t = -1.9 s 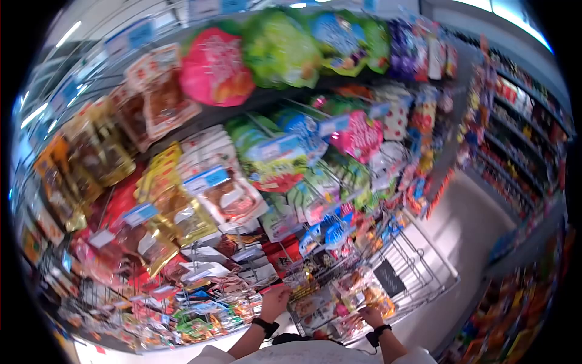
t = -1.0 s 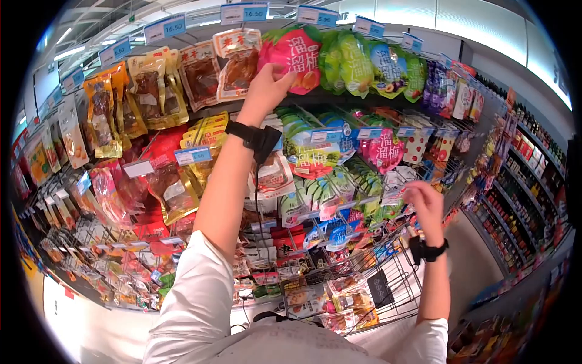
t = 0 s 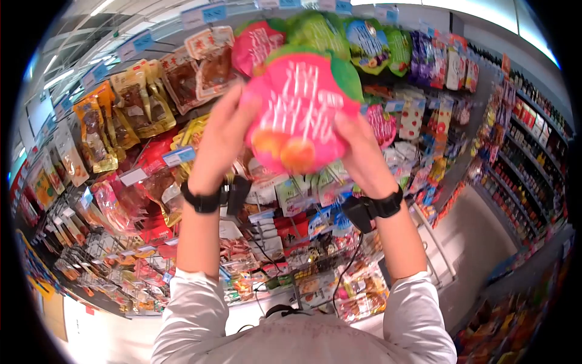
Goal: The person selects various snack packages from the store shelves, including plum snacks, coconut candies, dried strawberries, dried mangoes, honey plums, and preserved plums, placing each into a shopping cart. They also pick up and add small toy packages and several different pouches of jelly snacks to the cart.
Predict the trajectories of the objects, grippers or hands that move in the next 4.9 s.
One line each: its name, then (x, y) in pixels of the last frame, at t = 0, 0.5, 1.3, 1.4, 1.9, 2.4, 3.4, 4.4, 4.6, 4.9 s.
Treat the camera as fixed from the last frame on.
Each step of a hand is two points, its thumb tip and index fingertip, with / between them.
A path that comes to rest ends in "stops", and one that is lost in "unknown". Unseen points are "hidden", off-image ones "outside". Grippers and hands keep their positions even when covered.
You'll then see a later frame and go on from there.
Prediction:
pink plum snack pouch: (300, 111) (333, 295) (346, 287) (343, 288) (354, 284) (344, 287) stops
pink plum snack pouch: (258, 48) (258, 48) (258, 48) (258, 48) (258, 48) (258, 48) (258, 48) (277, 57) (321, 178) (355, 285)
left hand: (257, 94)/(263, 95) (326, 295)/(328, 285) (279, 312)/(279, 314) (275, 315)/(276, 318) (284, 315)/(285, 317) (286, 307)/(287, 308) (223, 105)/(237, 85) (239, 37)/(252, 32) (289, 163)/(293, 151) (326, 283)/(327, 276)
right hand: (339, 110)/(324, 97) (349, 294)/(345, 293) (360, 284)/(361, 282) (358, 285)/(358, 283) (367, 280)/(368, 278) (361, 291)/(362, 289) (411, 92)/(399, 85) (310, 53)/(307, 49) (353, 166)/(347, 142) (362, 284)/(361, 278)

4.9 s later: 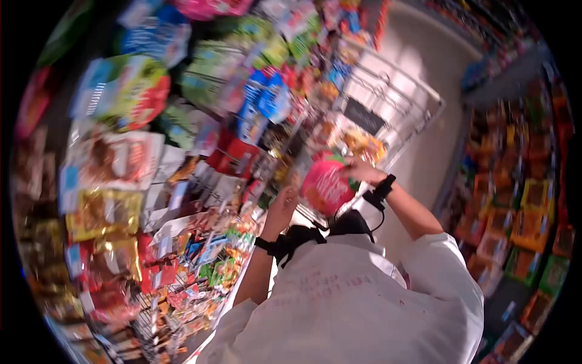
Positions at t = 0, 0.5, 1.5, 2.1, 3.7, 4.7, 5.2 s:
pink plum snack pouch: (329, 183) (333, 148) (327, 167) (331, 159) stops
light green plum snack pouch: hidden hidden hidden hidden (237, 117) (320, 138) (312, 149)
left hand: (297, 198)/(294, 187) (318, 189)/(317, 182) (311, 196)/(309, 188) (255, 208)/(255, 202) (203, 148)/(202, 115) (305, 217)/(307, 213) (293, 210)/(295, 209)
right hand: (338, 172)/(332, 164) (340, 144)/(342, 140) (332, 160)/(337, 149) (407, 223)/(407, 225) (268, 105)/(255, 18) (324, 138)/(328, 135) (315, 146)/(317, 142)

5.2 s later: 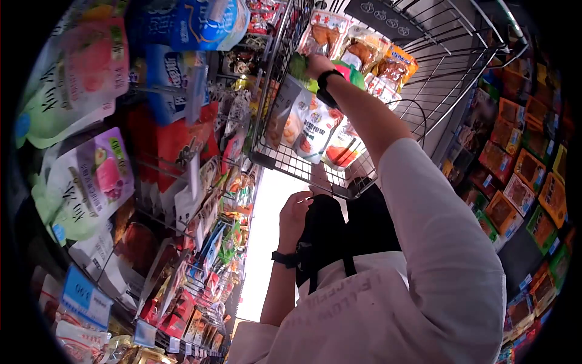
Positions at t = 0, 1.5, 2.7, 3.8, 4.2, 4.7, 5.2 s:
light green plum snack pouch: hidden hidden (485, 164) outside (342, 11) (353, 28) (353, 28)

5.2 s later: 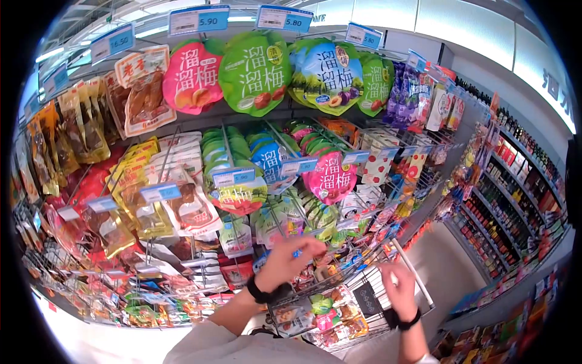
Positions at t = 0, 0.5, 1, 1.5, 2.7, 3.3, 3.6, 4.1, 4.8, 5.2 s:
blue and green prune pouch: (326, 76) (326, 76) (375, 75) (304, 203) (301, 240) (360, 282) (360, 300) (316, 328) stops
blue and green prune pouch: hidden hidden (310, 76) (310, 76) (343, 77) (366, 280) (366, 298) (319, 327) (316, 334) (316, 331)
left hand: (313, 245)/(320, 245) (281, 217)/(291, 211) (305, 211)/(318, 208) (281, 230)/(284, 204) (278, 244)/(282, 229) (329, 271)/(336, 267) (346, 298)/(345, 292) (315, 325)/(314, 318) (310, 330)/(309, 322) (298, 319)/(298, 315)
right hand: (385, 271)/(381, 267) (355, 95)/(355, 95) (405, 84)/(400, 81) (334, 221)/(333, 216) (380, 85)/(375, 78) (384, 282)/(380, 273) (374, 308)/(372, 298) (344, 336)/(343, 332) (361, 358)/(360, 357) (396, 353)/(394, 355)

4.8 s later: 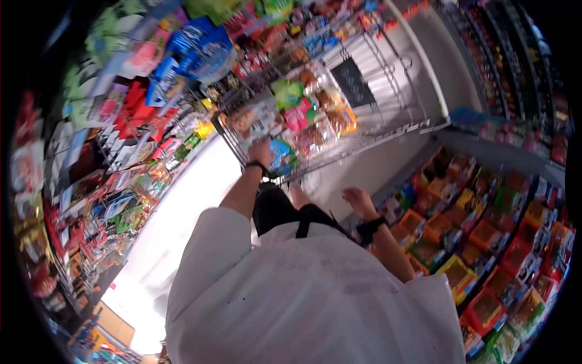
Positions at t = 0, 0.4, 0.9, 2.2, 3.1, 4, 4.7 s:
dark green plum snack pouch: hidden hidden hidden hidden hidden (252, 139) (266, 148)
left hand: (273, 151)/(268, 138) (235, 160)/(234, 152) unknown
right hand: (347, 192)/(345, 189) (391, 181)/(389, 183) unknown

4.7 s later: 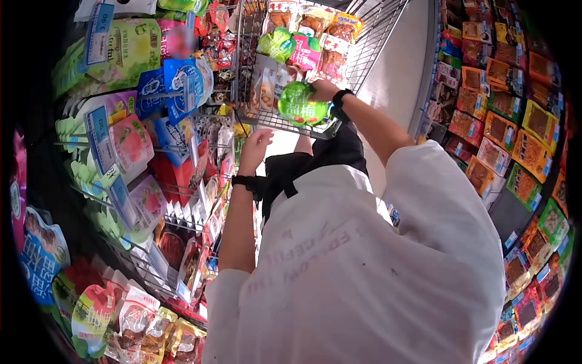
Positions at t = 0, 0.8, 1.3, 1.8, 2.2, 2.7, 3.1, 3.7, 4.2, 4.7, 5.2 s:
dark green plum snack pouch: (303, 103) (296, 103) (297, 87) (297, 87) (297, 87) (297, 87) (297, 87) (297, 87) (297, 87) (297, 87) hidden
dark green plum snack pouch: hidden hidden hidden hidden hidden hidden hidden (389, 38) (318, 22) stops
left hand: (268, 133)/(271, 130) (266, 146)/(270, 142) (255, 123)/(258, 116) (231, 124)/(236, 108) unknown
right hand: (308, 97)/(310, 87) (303, 94)/(301, 84) (376, 105)/(377, 96) unknown

